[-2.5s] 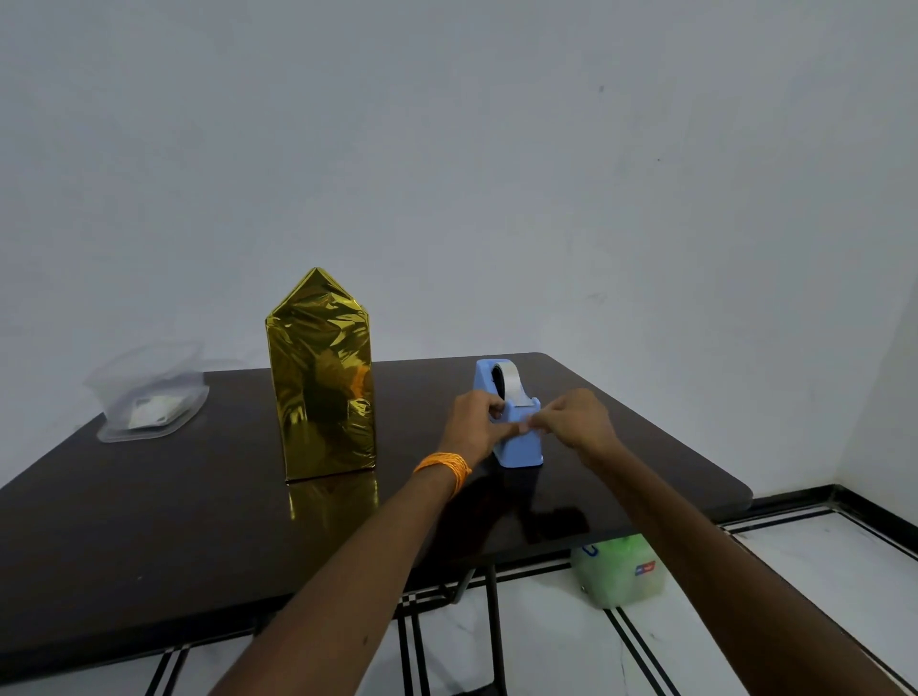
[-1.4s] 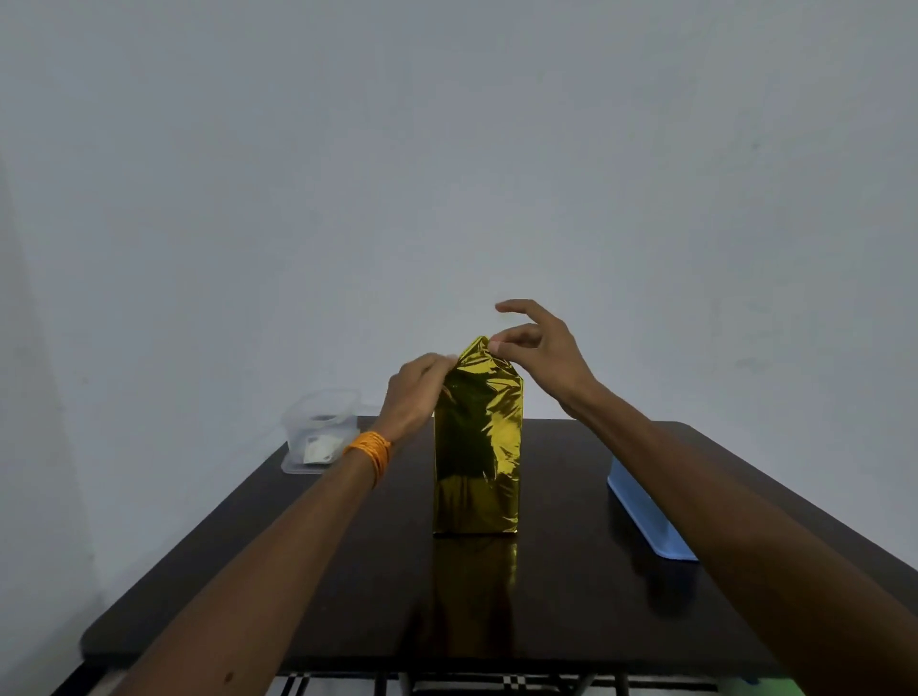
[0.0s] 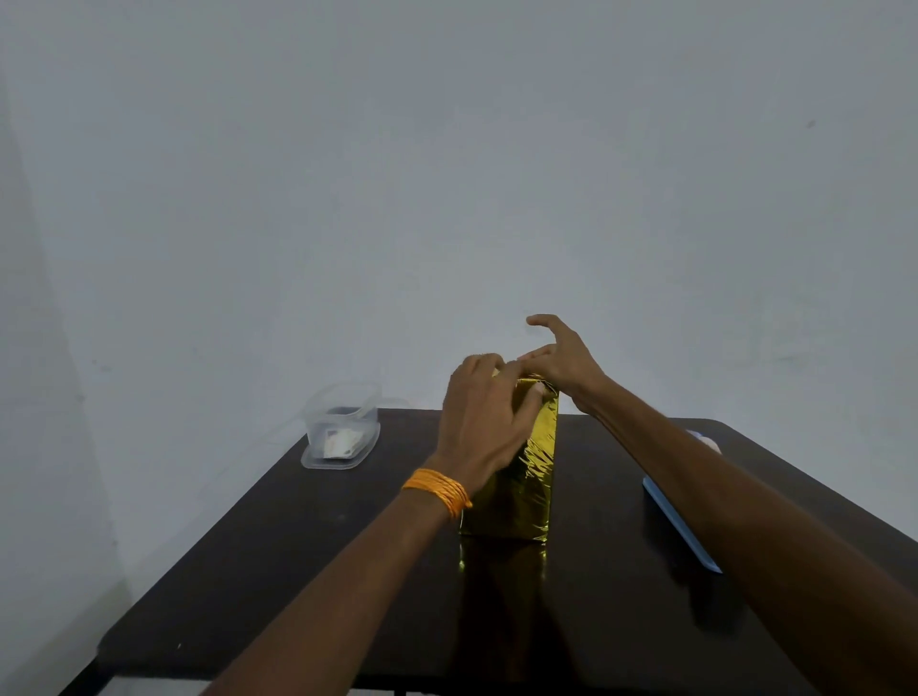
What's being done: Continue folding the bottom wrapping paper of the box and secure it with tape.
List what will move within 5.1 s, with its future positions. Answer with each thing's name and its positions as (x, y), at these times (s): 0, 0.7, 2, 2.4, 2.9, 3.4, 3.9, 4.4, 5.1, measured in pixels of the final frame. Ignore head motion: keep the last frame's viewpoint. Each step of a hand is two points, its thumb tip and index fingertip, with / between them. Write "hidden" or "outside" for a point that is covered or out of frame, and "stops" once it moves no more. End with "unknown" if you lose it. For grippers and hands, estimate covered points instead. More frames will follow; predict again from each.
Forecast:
gold foil wrapped box: (516, 468) (520, 458) (519, 460) (522, 462) (518, 466) (517, 465) (509, 452) stops
small strip of clear tape: hidden (548, 326) (508, 346) (501, 360) hidden hidden hidden hidden hidden
left hand: (536, 381)/(520, 362) (562, 414)/(522, 372) (557, 422)/(523, 367) (557, 423)/(524, 372) (554, 426)/(524, 370) (553, 426)/(522, 369) (493, 343)/(474, 325) (502, 353)/(491, 350) (468, 353)/(487, 358)
right hand: (508, 366)/(526, 322) (548, 315)/(547, 320) (504, 339)/(503, 341) (509, 360)/(500, 361) (501, 366)/(501, 331) (514, 361)/(520, 366) (514, 365)/(521, 374) (515, 367)/(523, 375) (555, 349)/(532, 372)

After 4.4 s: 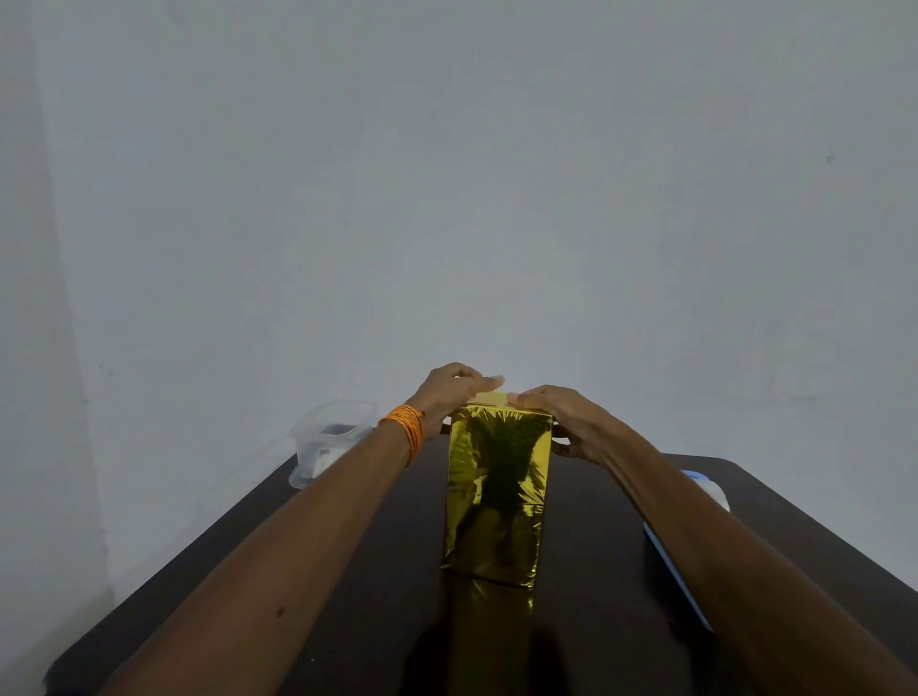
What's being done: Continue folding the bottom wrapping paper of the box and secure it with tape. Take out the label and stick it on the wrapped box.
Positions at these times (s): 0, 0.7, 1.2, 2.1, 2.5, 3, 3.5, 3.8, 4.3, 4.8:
gold foil wrapped box: (498, 489) (494, 483) (492, 486) (519, 522) (522, 514) stops
clear plastic container: (330, 435) (330, 435) (330, 435) (330, 435) (330, 435) (330, 435) (330, 435) (329, 440) (329, 452) (328, 518)
left hand: (495, 383)/(485, 379) (459, 381)/(480, 387) (462, 445)/(466, 440) (486, 475)/(479, 514) (468, 465)/(473, 503) (346, 404)/(361, 428) (272, 416)/(270, 424) (310, 416)/(310, 434) (292, 443)/(292, 453) (284, 502)/(279, 517)
right hand: (508, 398)/(518, 407) (551, 382)/(526, 404) (531, 468)/(533, 439) (551, 478)/(558, 507) (561, 462)/(558, 501) (446, 403)/(448, 406) (345, 415)/(358, 427) (351, 430)/(358, 441) (365, 449)/(370, 468) (367, 496)/(372, 524)

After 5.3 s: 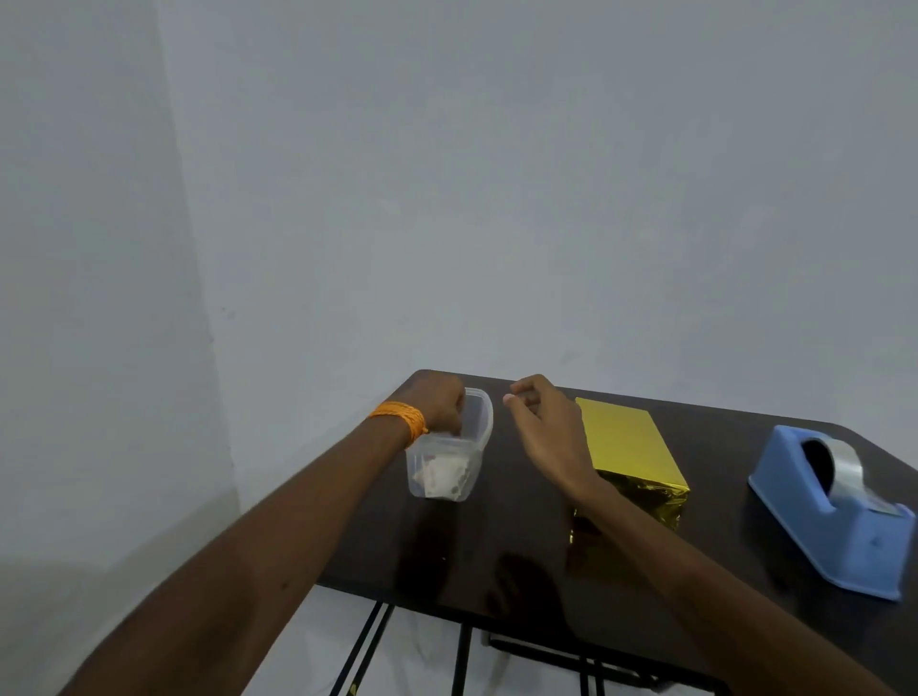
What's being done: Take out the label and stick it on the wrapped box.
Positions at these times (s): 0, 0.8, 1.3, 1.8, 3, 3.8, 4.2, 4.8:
white gift label sticker: hidden (450, 446) (480, 380) (514, 392) (630, 370) (614, 391) (584, 367) (621, 377)
pale yellow label backing paper: hidden hidden hidden (512, 403) (515, 437) (509, 458) stops
left hand: (454, 432)/(453, 417) (437, 433)/(442, 426) (475, 373)/(474, 362) (509, 377)/(514, 359) (500, 404)/(510, 404) (533, 403)/(533, 408) (563, 346)/(560, 382) (591, 362)/(586, 355)
right hand: (512, 394)/(513, 390) (505, 408)/(499, 406) (475, 376)/(484, 374) (521, 369)/(515, 368) (679, 368)/(669, 353) (649, 381)/(645, 365) (626, 366)/(619, 363) (649, 368)/(643, 379)

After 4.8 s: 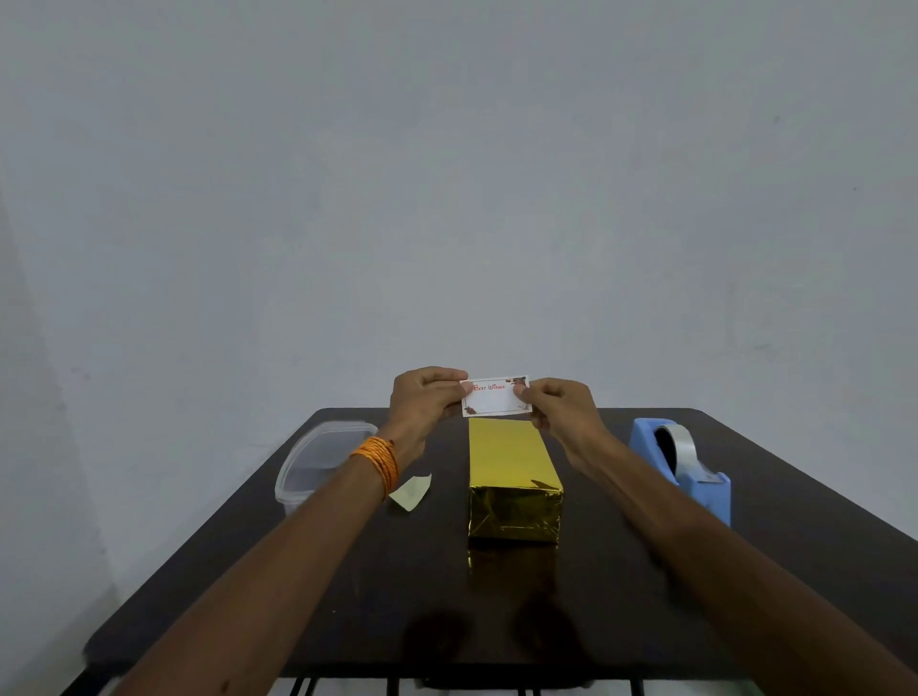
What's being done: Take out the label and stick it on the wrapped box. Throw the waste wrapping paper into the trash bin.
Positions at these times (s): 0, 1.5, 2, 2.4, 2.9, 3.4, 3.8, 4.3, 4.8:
white gift label sticker: (495, 396) (503, 420) (503, 427) stops
left hand: (467, 385)/(463, 379) (475, 420)/(475, 421) (479, 420)/(486, 416) (488, 421)/(487, 422) (485, 423)/(484, 424) (473, 421)/(482, 422) (481, 427)/(479, 428) (436, 379)/(440, 375) (273, 402)/(274, 418)
right hand: (518, 385)/(515, 395) (522, 420)/(525, 421) (520, 425)/(518, 417) (522, 422)/(513, 421) (520, 426)/(523, 431) (521, 428)/(525, 435) (531, 426)/(528, 435) (520, 398)/(517, 392) (364, 396)/(374, 415)

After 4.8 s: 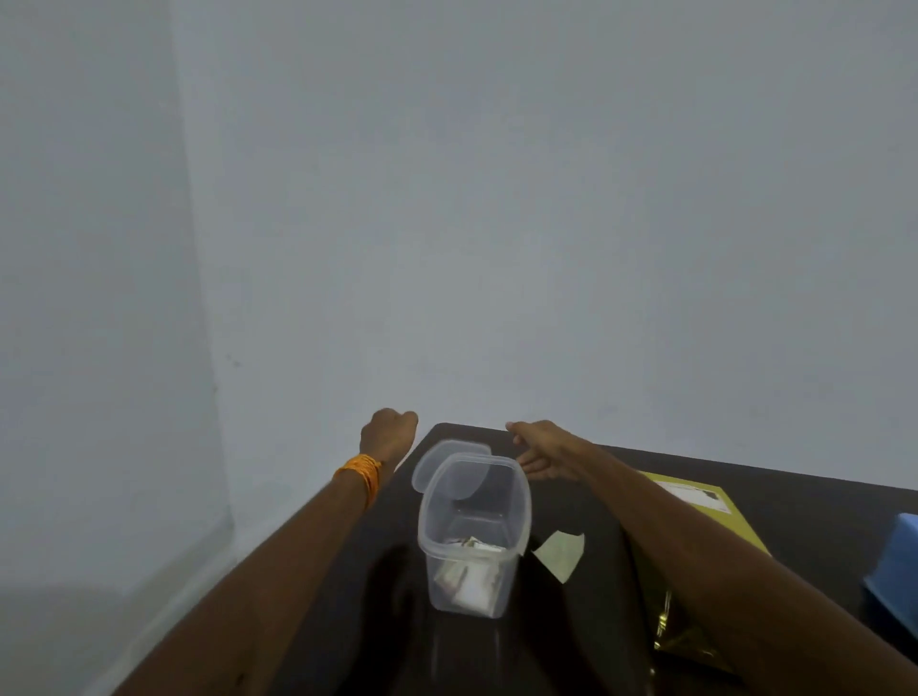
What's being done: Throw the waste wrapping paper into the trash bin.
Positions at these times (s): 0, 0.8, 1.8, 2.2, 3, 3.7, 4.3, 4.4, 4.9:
clear plastic lid: (449, 466) (469, 447) (478, 483) stops
left hand: (411, 418)/(409, 435) (432, 469)/(434, 463) (430, 484)/(440, 477) (426, 485)/(439, 491) (434, 479)/(440, 470) (460, 479)/(444, 471) (459, 483)/(446, 453) (460, 481)/(446, 453) (464, 475)/(453, 449)
right hand: (507, 424)/(513, 446) (496, 405)/(502, 439) (520, 485)/(521, 486) (522, 484)/(522, 481) (518, 495)/(520, 489) (492, 485)/(521, 477) stops

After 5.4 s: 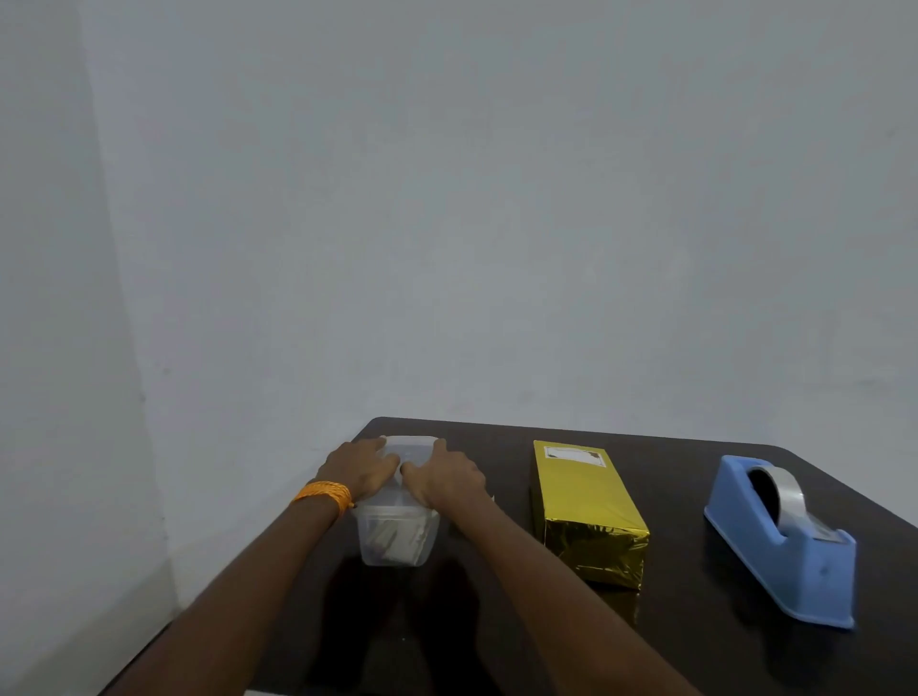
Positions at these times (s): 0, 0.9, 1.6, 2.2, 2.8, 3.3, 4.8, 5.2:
clear plastic container: (399, 522) (401, 518) (393, 502) (386, 462) (388, 441) (396, 440) stops
clear plastic lid: (403, 469) (402, 468) (398, 456) (390, 431) (393, 414) stops
blue tape dispenser: (783, 537) (783, 537) (783, 537) (783, 537) (783, 537) (783, 537) (749, 523) (799, 528)
left hand: (393, 452)/(383, 434) (361, 458)/(373, 470) (378, 495)/(380, 485) (377, 481)/(370, 454) (380, 457)/(370, 437) (379, 425)/(367, 402) (782, 526)/(772, 529) (844, 527)/(822, 532)
right hand: (405, 461)/(443, 443) (413, 457)/(445, 442) (379, 481)/(403, 481) (384, 482)/(396, 458) (383, 457)/(398, 441) (431, 436)/(451, 416) (786, 537)/(810, 524) (847, 540)/(870, 539)

